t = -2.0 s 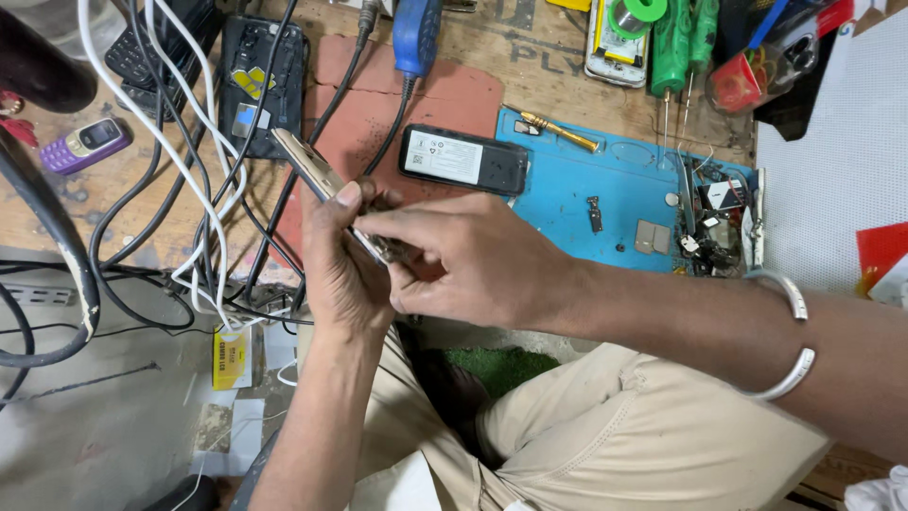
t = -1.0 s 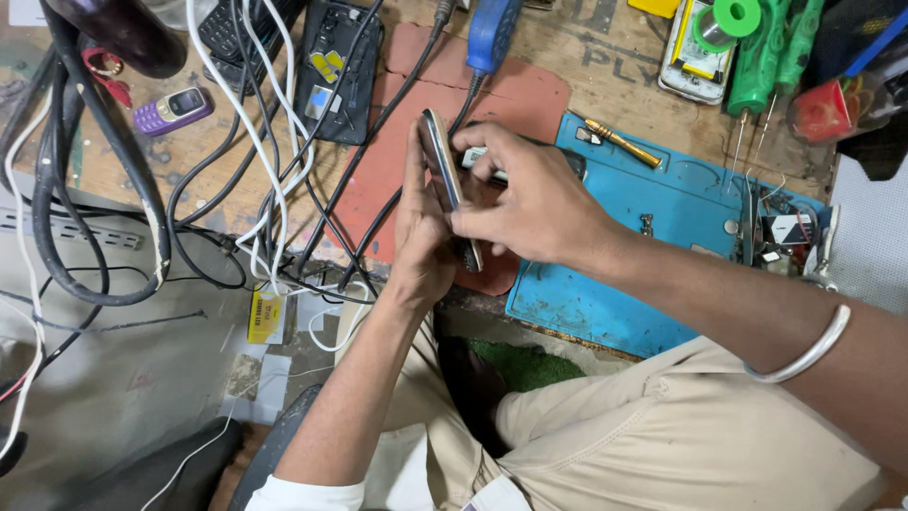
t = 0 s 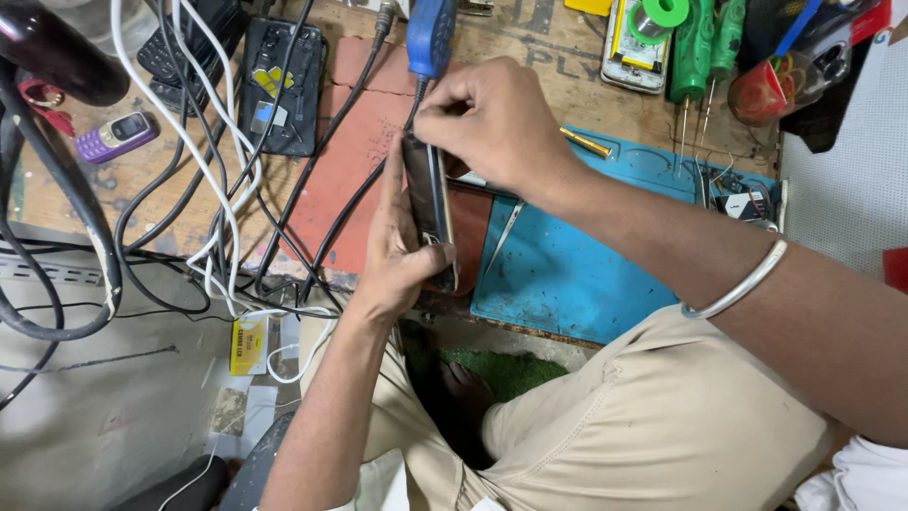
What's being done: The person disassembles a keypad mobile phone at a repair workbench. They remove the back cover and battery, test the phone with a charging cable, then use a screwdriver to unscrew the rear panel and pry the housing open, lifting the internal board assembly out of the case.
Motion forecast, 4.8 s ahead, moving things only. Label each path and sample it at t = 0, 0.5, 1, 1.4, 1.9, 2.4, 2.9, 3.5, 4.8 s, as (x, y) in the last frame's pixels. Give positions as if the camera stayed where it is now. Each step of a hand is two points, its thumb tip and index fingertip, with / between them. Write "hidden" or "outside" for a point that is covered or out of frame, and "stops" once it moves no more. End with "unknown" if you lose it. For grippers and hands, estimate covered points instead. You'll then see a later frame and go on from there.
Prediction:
gold keypad phone body: (437, 210) (409, 184) (399, 183) (405, 184) (412, 184) (410, 183) (386, 173) (404, 147) (370, 171)
black phone front cover with keypad: (426, 209) (402, 187) (393, 186) (399, 187) (405, 187) (403, 185) (373, 178) (400, 147) (377, 166)
left hand: (444, 252)/(396, 132) (421, 219)/(365, 139) (411, 215)/(359, 135) (416, 216)/(359, 134) (413, 223)/(362, 132) (415, 217)/(362, 133) (363, 185)/(393, 137) (432, 204)/(353, 133) (363, 170)/(317, 132)
right hand: (424, 126)/(424, 118) (432, 162)/(424, 164) (435, 229)/(425, 212) (423, 210)/(430, 200) (420, 201)/(430, 207) (424, 198)/(426, 203) (439, 249)/(412, 195) (458, 173)/(424, 128) (444, 233)/(421, 196)

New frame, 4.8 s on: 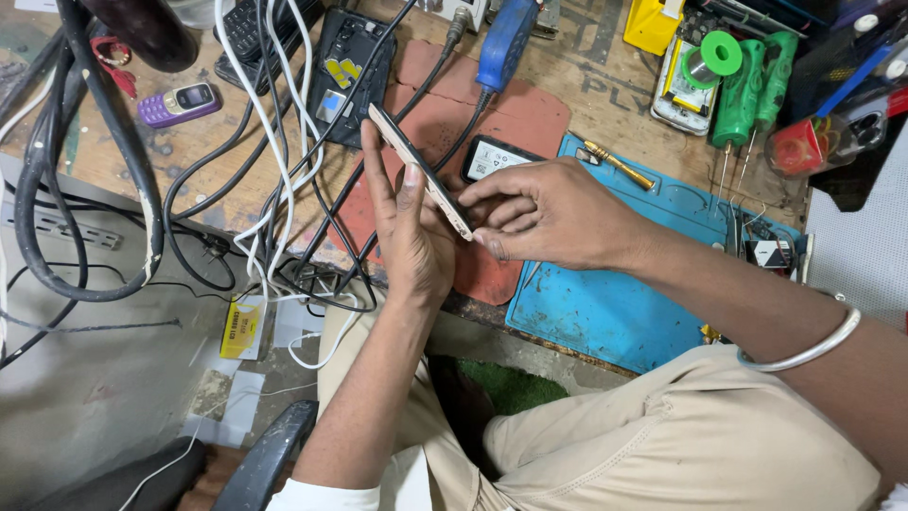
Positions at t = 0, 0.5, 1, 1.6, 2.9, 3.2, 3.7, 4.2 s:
gold keypad phone body: (420, 173) (421, 172) (415, 170) (441, 181) (543, 163) (543, 164) (539, 165) (524, 177)
black phone front cover with keypad: (427, 169) (428, 171) (421, 166) (449, 169) (552, 164) (551, 165) (547, 166) (537, 180)
left hand: (414, 171)/(369, 128) (425, 173)/(380, 123) (423, 172)/(377, 125) (462, 188)/(391, 122) (517, 239)/(524, 204) (518, 246)/(524, 208) (518, 248)/(524, 214) (513, 241)/(510, 233)
right hand: (486, 243)/(466, 204) (479, 252)/(455, 200) (466, 249)/(441, 192) (479, 226)/(466, 203) (572, 74)/(552, 71) (569, 82)/(555, 74) (557, 90)/(546, 80) (527, 119)/(527, 98)

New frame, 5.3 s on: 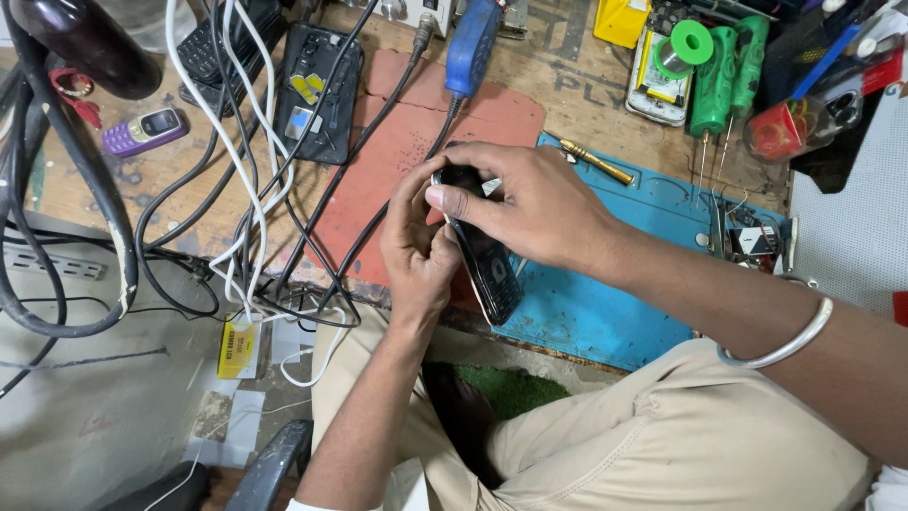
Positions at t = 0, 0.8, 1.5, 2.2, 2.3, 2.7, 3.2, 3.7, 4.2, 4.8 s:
gold keypad phone body: (470, 248) (437, 239) (434, 210) (423, 207) (428, 209) (437, 212) (438, 213) (429, 210) (422, 209) (412, 211)
black phone front cover with keypad: (481, 246) (445, 230) (450, 181) (512, 170) (514, 176) (512, 179) (481, 182) stops
left hand: (455, 222)/(431, 162) (391, 211)/(371, 178) (393, 185)/(371, 131) (367, 190)/(415, 143) (372, 191)/(419, 145) (382, 192)/(428, 145) (385, 192)/(426, 147) (384, 195)/(406, 139) (374, 189)/(402, 145) (361, 189)/(405, 147)
right hand: (437, 199)/(434, 166) (453, 286)/(424, 195) (461, 235)/(449, 144) (526, 214)/(514, 128) (525, 221)/(515, 144) (519, 219)/(509, 141) (473, 243)/(467, 134) (443, 248)/(451, 138) (466, 254)/(475, 205) (495, 299)/(478, 272)

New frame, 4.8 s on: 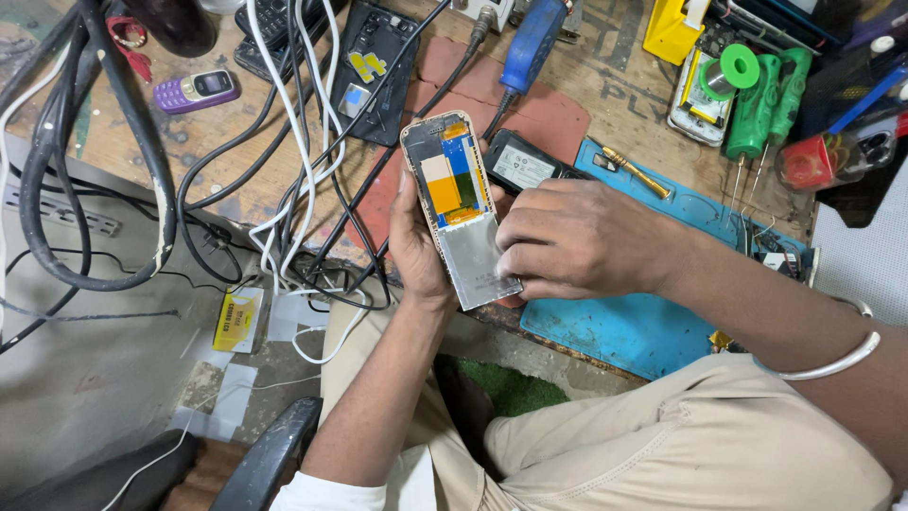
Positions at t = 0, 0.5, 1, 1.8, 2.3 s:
gold keypad phone body: (453, 202) (449, 198) (438, 197) (540, 186) (543, 193)
left hand: (402, 174)/(449, 137) (398, 174)/(452, 136) (382, 182)/(425, 134) (522, 231)/(551, 222) (531, 244)/(558, 232)
right hand: (525, 297)/(514, 268) (521, 309)/(517, 258) (493, 266)/(489, 263) (588, 108)/(584, 88) (587, 111)/(585, 88)

